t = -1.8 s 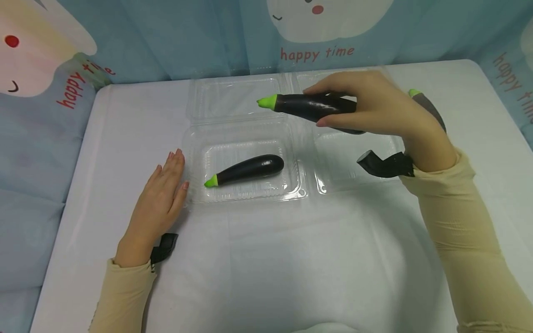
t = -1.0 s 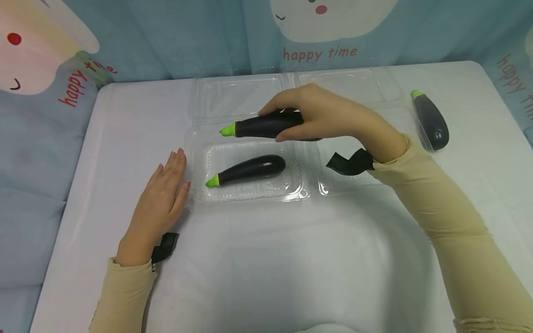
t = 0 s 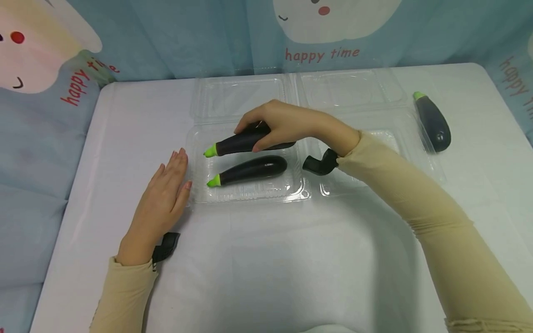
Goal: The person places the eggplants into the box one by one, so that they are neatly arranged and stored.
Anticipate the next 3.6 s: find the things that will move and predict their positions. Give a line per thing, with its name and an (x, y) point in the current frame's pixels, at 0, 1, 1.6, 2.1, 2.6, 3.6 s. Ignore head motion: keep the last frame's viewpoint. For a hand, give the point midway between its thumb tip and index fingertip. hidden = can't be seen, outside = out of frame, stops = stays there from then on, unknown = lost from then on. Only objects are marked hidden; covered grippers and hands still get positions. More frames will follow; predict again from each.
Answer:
dark purple eggplant with green stem: (248, 142) (243, 153) (250, 156) stops
right hand: (239, 144) (233, 154) (245, 145) (255, 148) (257, 140) (293, 100)

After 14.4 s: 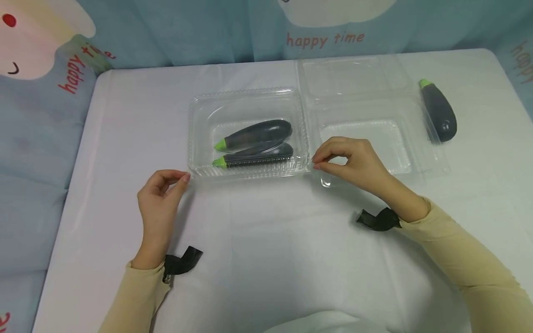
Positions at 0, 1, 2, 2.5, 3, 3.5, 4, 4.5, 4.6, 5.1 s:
left hand: (179, 176) (189, 184) (184, 177) (189, 190) (250, 209) (312, 206) (326, 194) (329, 190) stops
right hand: (311, 166) (311, 165) (315, 161) (329, 152) (356, 139) unknown

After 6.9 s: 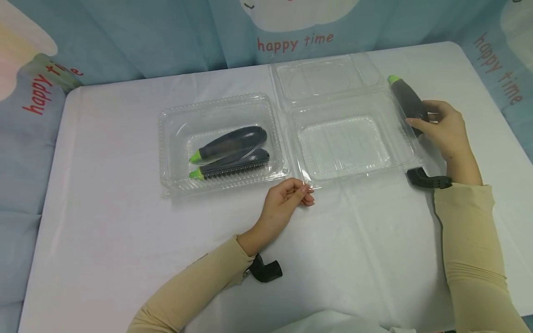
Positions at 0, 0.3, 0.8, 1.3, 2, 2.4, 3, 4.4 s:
dark purple eggplant with green stem: (410, 104) (410, 103) (410, 104) (411, 104) (413, 100) (418, 94) (420, 90) (418, 82)
right hand: (415, 107) (414, 107) (415, 107) (415, 106) (418, 105) (424, 102) (428, 97) (428, 95)

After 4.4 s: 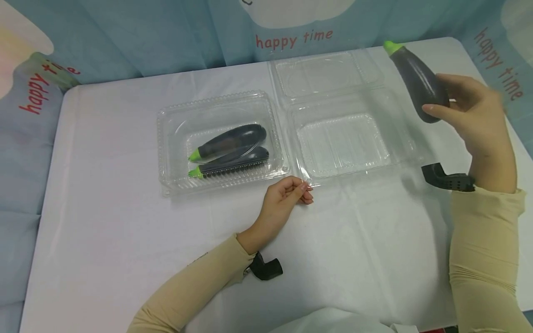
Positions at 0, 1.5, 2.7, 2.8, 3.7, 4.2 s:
dark purple eggplant with green stem: (419, 80) (379, 105) (346, 147) (345, 149) (345, 152) (347, 154)
right hand: (428, 92) (391, 114) (358, 148) (357, 151) (353, 153) (371, 139)

